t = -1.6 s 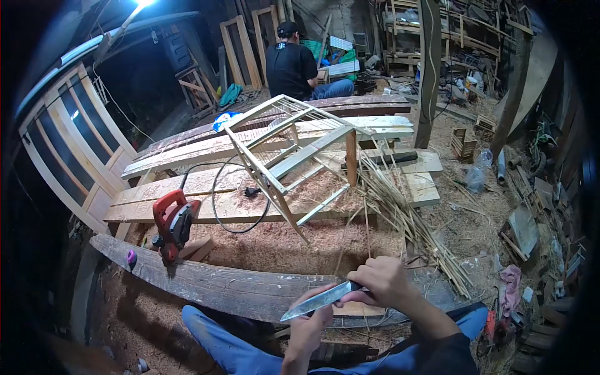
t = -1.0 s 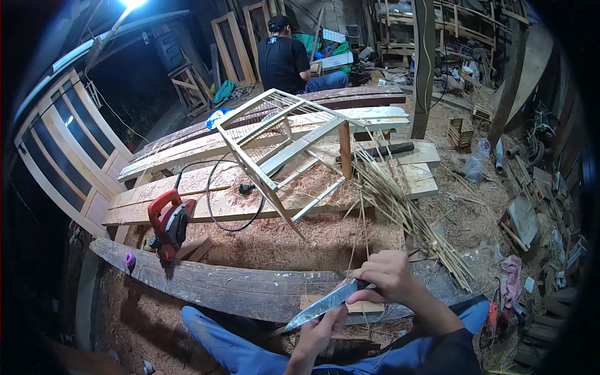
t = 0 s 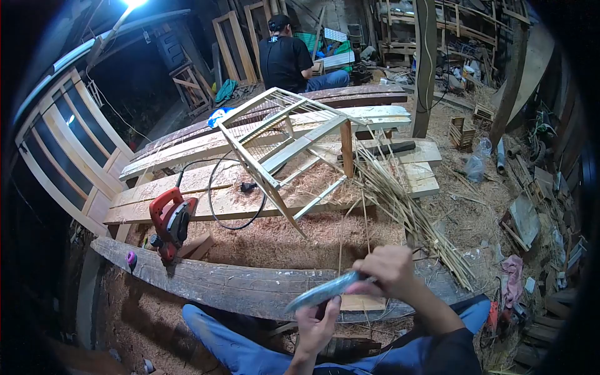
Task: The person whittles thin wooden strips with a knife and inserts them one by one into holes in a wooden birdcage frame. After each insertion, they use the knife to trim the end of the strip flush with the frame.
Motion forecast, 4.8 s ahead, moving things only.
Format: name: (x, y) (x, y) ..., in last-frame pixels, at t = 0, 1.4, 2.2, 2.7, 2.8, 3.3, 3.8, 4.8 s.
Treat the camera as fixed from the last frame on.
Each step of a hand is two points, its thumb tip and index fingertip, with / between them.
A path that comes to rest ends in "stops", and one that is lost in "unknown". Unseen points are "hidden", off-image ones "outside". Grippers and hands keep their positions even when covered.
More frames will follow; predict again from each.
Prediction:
black-handled knife: (338, 286) (333, 292) (335, 291) (337, 282) (354, 250) (373, 239) (330, 289) (336, 277)
thin wooden strip: (339, 262) (342, 264) (341, 264) (338, 259) (331, 273) (312, 256) (330, 258) (328, 259)
left hand: (338, 297)/(337, 292) (333, 293)/(329, 283) (335, 297)/(331, 293) (328, 292)/(331, 292) (322, 294)/(323, 294) (310, 287)/(311, 275) (327, 290)/(324, 278) (324, 285)/(326, 283)
right hand: (347, 288)/(358, 265) (340, 297)/(351, 275) (341, 297)/(353, 273) (343, 286)/(360, 265) (359, 254)/(373, 242) (372, 247)/(387, 236) (336, 295)/(348, 274) (341, 284)/(356, 264)

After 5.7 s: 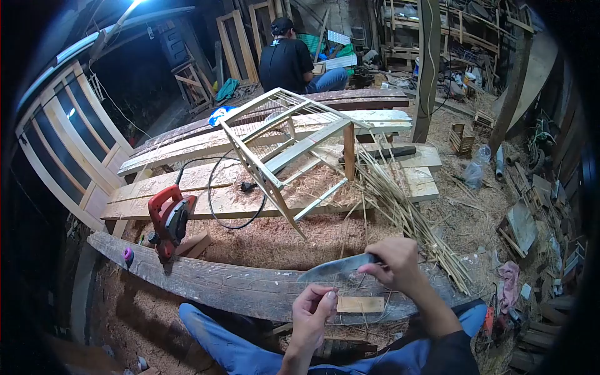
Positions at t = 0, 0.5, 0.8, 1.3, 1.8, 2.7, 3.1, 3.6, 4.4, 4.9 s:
black-handled knife: (352, 263) (333, 290) (336, 295) (340, 297) (386, 233) (356, 248) (353, 278) (321, 290) (311, 287) (311, 287)
thin wooden strip: (336, 279) (334, 264) (336, 265) (342, 263) (345, 273) (302, 262) (296, 271) (284, 271) (356, 276) (360, 274)
left hand: (331, 291)/(332, 288) (329, 289)/(326, 285) (333, 293)/(332, 287) (327, 302)/(329, 295) (332, 306)/(331, 302) (302, 278)/(305, 266) (301, 277)/(304, 272) (291, 277)/(295, 275) (309, 313)/(306, 286) (306, 310)/(303, 285)
right hand: (353, 273)/(368, 254) (341, 295)/(352, 274) (342, 300)/(353, 277) (349, 299)/(358, 276) (383, 245)/(395, 233) (360, 258)/(376, 243) (373, 283)/(380, 272) (339, 291)/(346, 280) (337, 285)/(336, 281) (331, 285)/(332, 280)

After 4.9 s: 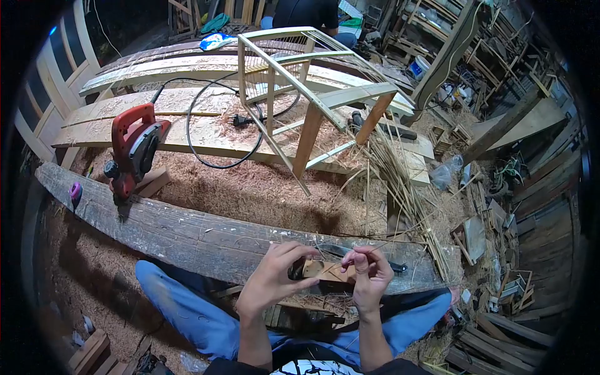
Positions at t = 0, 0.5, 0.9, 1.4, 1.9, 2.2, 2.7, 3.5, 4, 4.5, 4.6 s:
thin wooden strip: (389, 245) (409, 244) (426, 240) (431, 243) (429, 253) (432, 260) (432, 253) (426, 254) (423, 256) (414, 253) (398, 249)
small flat wooden block: (328, 271) (331, 272) (336, 272) (344, 267) (347, 263) (352, 263) (358, 265) (358, 262) (355, 262) (353, 258) (353, 256)
left hand: (315, 280)/(317, 251) (318, 281)/(318, 249) (322, 282)/(321, 239) (335, 276)/(327, 231) (358, 281)/(356, 236) (358, 281)/(363, 237) (359, 276)/(367, 235) (364, 277)/(370, 237) (364, 274)/(355, 242) (352, 269)/(356, 257) (349, 266)/(350, 257)
right hand: (356, 254)/(353, 248) (366, 257)/(363, 251) (371, 258)/(371, 253) (377, 254)/(379, 251) (371, 262)/(370, 262) (378, 262)/(375, 263) (382, 257)/(379, 261) (377, 259)/(373, 262) (377, 259)/(376, 261) (366, 271)/(370, 255) (356, 275)/(365, 253)

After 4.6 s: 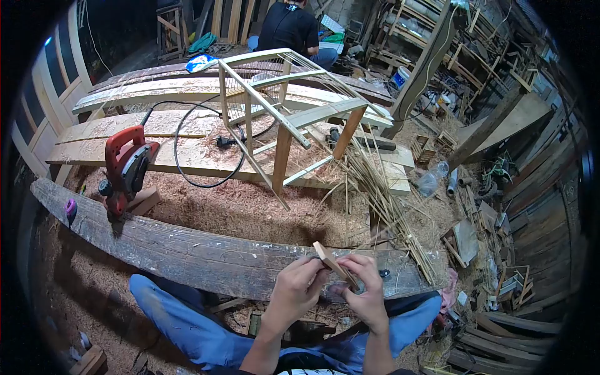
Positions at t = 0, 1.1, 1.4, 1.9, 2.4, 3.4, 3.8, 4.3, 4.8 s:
thin wooden strip: (373, 255) (349, 234) (372, 224) (376, 239) (382, 211) (394, 216) (394, 216) (379, 213) (388, 215)
small flat wooden block: (336, 265) (351, 248) (382, 237) (428, 208) (406, 223) (405, 229) (403, 226) (396, 223) (403, 225)
left hand: (326, 274)/(326, 265) (344, 256)/(350, 252) (370, 245)/(376, 240) (374, 269)/(376, 268) (377, 253)/(381, 243) (394, 236)/(394, 241) (393, 237)/(390, 244) (377, 234)/(379, 232) (388, 239)/(385, 236)
right hand: (334, 282)/(341, 260) (362, 251)/(362, 240) (383, 237)/(385, 227) (426, 216)/(429, 208) (402, 229)/(407, 216) (402, 231)/(405, 223) (402, 231)/(403, 222) (397, 230)/(397, 217) (405, 230)/(405, 219)

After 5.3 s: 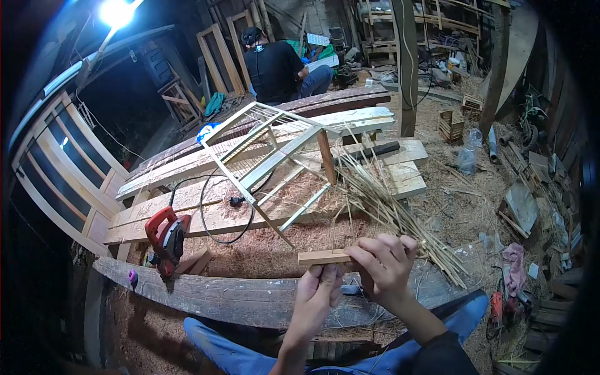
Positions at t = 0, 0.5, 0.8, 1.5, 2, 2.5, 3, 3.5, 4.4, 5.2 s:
black-handled knife: (351, 290) (351, 290) (351, 290) (351, 290) (351, 290) (358, 289) (375, 271) (301, 297) (295, 309) (297, 310)
thin wooden strip: (333, 244) (348, 246) (334, 266) (288, 279) (258, 285) (323, 278) (311, 276) (266, 286) (276, 290) (282, 291)
small flat wooden block: (334, 256) (348, 258) (416, 214) (312, 274) (271, 327) (275, 314) stops
left hand: (331, 259)/(341, 268) (351, 264)/(359, 267) (334, 279)/(347, 284) (289, 288)/(303, 279) (256, 289)/(259, 288) (319, 287)/(321, 288) (310, 286)/(314, 282) (261, 302)/(267, 285) (259, 311)/(274, 295) (263, 310)/(279, 294)
right hand: (354, 259)/(351, 245) (372, 258)/(369, 247) (426, 222)/(432, 214) (334, 280)/(336, 269) (281, 325)/(279, 314) (363, 296)/(362, 281) (364, 292)/(374, 277) (286, 311)/(285, 293) (281, 319)/(281, 303) (282, 319)/(287, 303)

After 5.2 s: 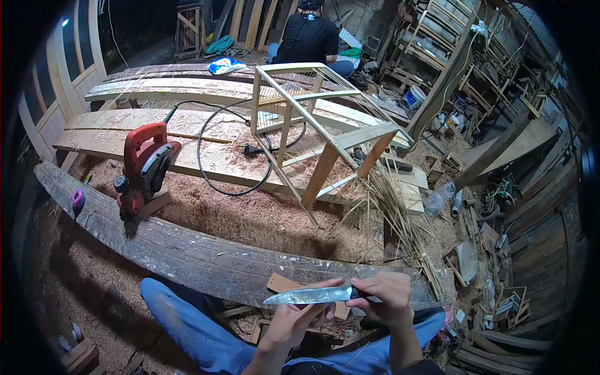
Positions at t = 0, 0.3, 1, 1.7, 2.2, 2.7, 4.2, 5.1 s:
black-handled knife: (328, 294) (335, 286) (329, 287) (334, 291) (398, 242) (324, 286) (396, 241) (341, 276)
thin wooden strip: (349, 272) (350, 268) (346, 268) (351, 271) (341, 268) (343, 266) (340, 272) (329, 264)
left hand: (324, 292)/(335, 274) (328, 291)/(338, 272) (323, 288)/(334, 271) (329, 292)/(337, 277) (321, 287)/(331, 270) (321, 287)/(329, 271) (322, 287)/(331, 271) (320, 280)/(328, 273)
right hand: (342, 303)/(356, 285) (348, 295)/(363, 277) (343, 293)/(355, 277) (348, 297)/(361, 280) (400, 252)/(412, 240) (336, 295)/(348, 278) (395, 252)/(405, 244) (351, 287)/(364, 269)

